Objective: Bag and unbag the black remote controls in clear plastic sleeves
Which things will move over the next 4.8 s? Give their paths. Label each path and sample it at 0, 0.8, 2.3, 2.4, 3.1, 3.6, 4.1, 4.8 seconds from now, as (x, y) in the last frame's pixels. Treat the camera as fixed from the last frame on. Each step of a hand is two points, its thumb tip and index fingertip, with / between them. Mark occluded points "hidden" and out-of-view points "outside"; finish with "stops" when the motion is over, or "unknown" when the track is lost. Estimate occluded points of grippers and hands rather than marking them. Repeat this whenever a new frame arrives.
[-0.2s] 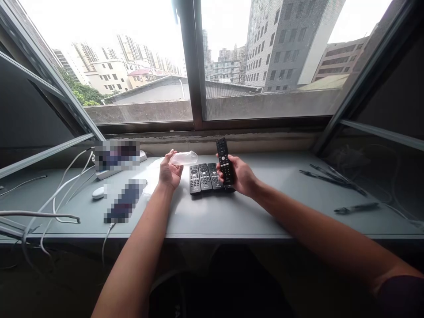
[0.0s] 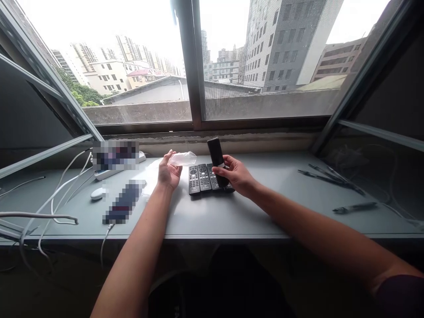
black remote control: (218, 162) (222, 163) (212, 176) (212, 179) (202, 168) (197, 162) (191, 158) (193, 157)
clear plastic sleeve: (180, 160) (180, 160) (179, 160) (174, 159) (175, 151) (178, 150) (183, 152) (193, 157)
left hand: (172, 151)/(173, 153) (172, 151)/(174, 153) (174, 151)/(175, 152) (180, 152)/(180, 151) (190, 156)/(191, 152) (200, 164)/(203, 161) (200, 164)/(204, 163) (203, 162)/(208, 157)
right hand: (214, 169)/(217, 164) (220, 158)/(215, 159) (213, 175)/(206, 173) (211, 177)/(204, 177) (209, 175)/(208, 173) (209, 171)/(211, 163) (208, 176)/(210, 169) (218, 167)/(213, 166)

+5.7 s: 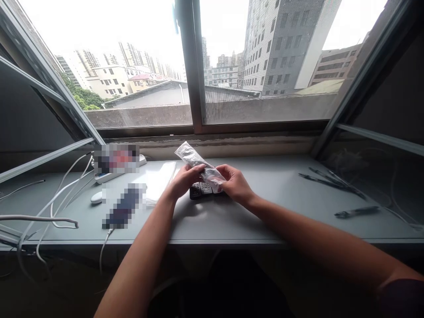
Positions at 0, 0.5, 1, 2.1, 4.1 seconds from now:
black remote control: (199, 167) (199, 168) (188, 163) (203, 174) hidden
clear plastic sleeve: (199, 167) (199, 168) (187, 163) (203, 173) hidden
left hand: (204, 167)/(207, 168) (192, 157)/(197, 157) (181, 155)/(185, 154) (199, 161)/(198, 168) unknown
right hand: (209, 180)/(212, 175) (207, 183)/(212, 179) (214, 172)/(213, 167) (204, 203)/(202, 205) (206, 213)/(197, 189)

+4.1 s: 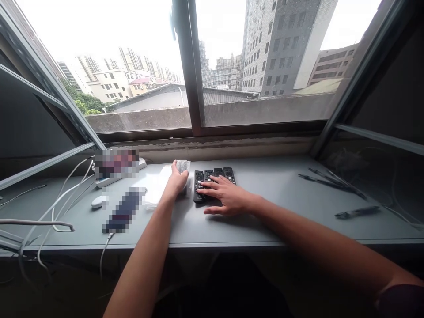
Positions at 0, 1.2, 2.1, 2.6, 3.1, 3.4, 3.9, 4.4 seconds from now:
clear plastic sleeve: hidden (168, 171) (182, 151) (191, 167) (197, 169) (190, 165) (190, 166) (193, 164)
right hand: (205, 215)/(196, 192) (206, 195)/(201, 182) (206, 193)/(201, 180) (204, 200)/(200, 191) (207, 191)/(200, 174) (211, 185)/(204, 168) (209, 188)/(198, 175) (210, 187)/(197, 177)

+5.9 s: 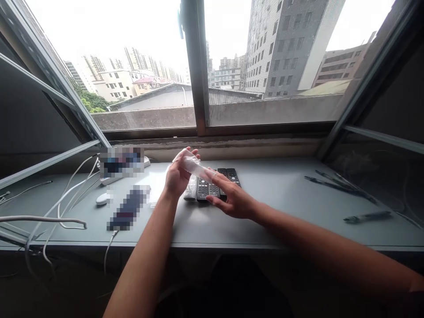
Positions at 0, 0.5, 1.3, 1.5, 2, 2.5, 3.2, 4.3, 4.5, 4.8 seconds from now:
black remote control: (233, 177) (233, 177) (233, 177) (233, 177) (233, 177) (233, 177) (233, 177) (234, 168) (232, 167) (229, 169)
clear plastic sleeve: (197, 168) (196, 165) (187, 172) (185, 171) (186, 170) (184, 170) (181, 165) (177, 166) stops
left hand: (183, 154)/(189, 149) (193, 157)/(200, 155) (170, 156)/(175, 156) (167, 157)/(174, 154) (171, 157)/(180, 154) (165, 159)/(176, 155) (184, 157)/(186, 159) (174, 157)/(176, 159) stops
right hand: (208, 199)/(201, 174) (207, 204)/(202, 171) (206, 213)/(198, 180) (206, 211)/(198, 180) (207, 208)/(199, 178) (208, 203)/(200, 178) (217, 184)/(207, 176) (232, 165)/(230, 166) (233, 163)/(226, 164) (230, 163)/(225, 165)

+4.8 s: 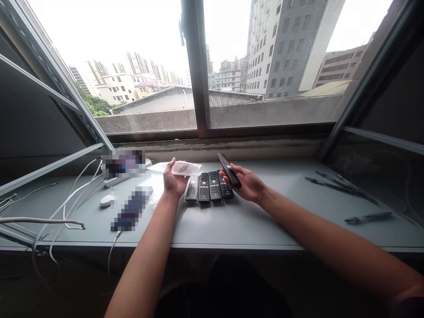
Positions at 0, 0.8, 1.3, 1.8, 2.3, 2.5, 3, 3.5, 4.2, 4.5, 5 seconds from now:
black remote control: (229, 170) (230, 167) (219, 173) (218, 187) (214, 184) (213, 183) (209, 178) (209, 174) (209, 173) (210, 172) (210, 170)
clear plastic sleeve: (178, 168) (176, 168) (173, 167) (174, 168) (181, 160) (182, 159) (178, 155) (181, 151) (189, 152) (189, 154) (193, 154)
left hand: (175, 159)/(177, 162) (173, 159)/(176, 162) (167, 158)/(172, 160) (170, 157)/(174, 161) (195, 163)/(198, 163) (198, 165)/(200, 163) (200, 166)/(202, 164) (196, 163)/(203, 161) (205, 170)/(209, 171) (191, 159)/(194, 157) (203, 166)/(206, 169)
right hand: (230, 165)/(226, 167) (225, 175)/(220, 168) (219, 181)/(217, 183) (215, 184)/(219, 196) (213, 189)/(210, 177) (212, 190)/(210, 176) (212, 190)/(209, 180) (213, 185)/(211, 178) (214, 186)/(216, 167) (215, 185)/(217, 164) (216, 182)/(219, 162)

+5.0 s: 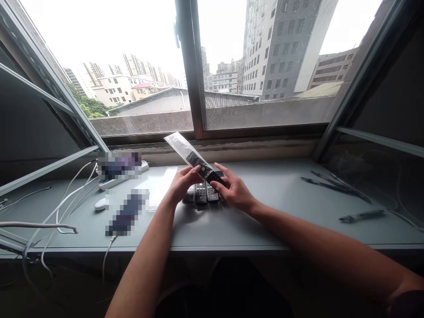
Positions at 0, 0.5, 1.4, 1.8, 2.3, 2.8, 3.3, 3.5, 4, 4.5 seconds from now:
black remote control: (206, 171) (205, 169) (202, 169) (197, 168) (198, 167) (194, 173) (196, 175) (194, 174) (197, 177) (199, 174)
clear plastic sleeve: (189, 155) (192, 159) (196, 164) (195, 165) (195, 163) (192, 170) (193, 171) (192, 172) (195, 175) (197, 172)
left hand: (199, 168)/(202, 171) (204, 175)/(199, 183) (196, 164)/(202, 172) (201, 170)/(204, 174) (207, 184)/(208, 182) (194, 162)/(194, 159) (197, 167)/(199, 163) (192, 162)/(194, 164) (189, 162)/(193, 163) (198, 166)/(202, 168)
right hand: (213, 184)/(216, 164) (213, 181)/(214, 167) (211, 184)/(210, 171) (208, 194)/(208, 180) (207, 194)/(209, 187) (206, 192)/(212, 193) (206, 190)/(210, 190) (206, 193)/(206, 189) (210, 188)/(214, 192) (208, 188)/(211, 194)

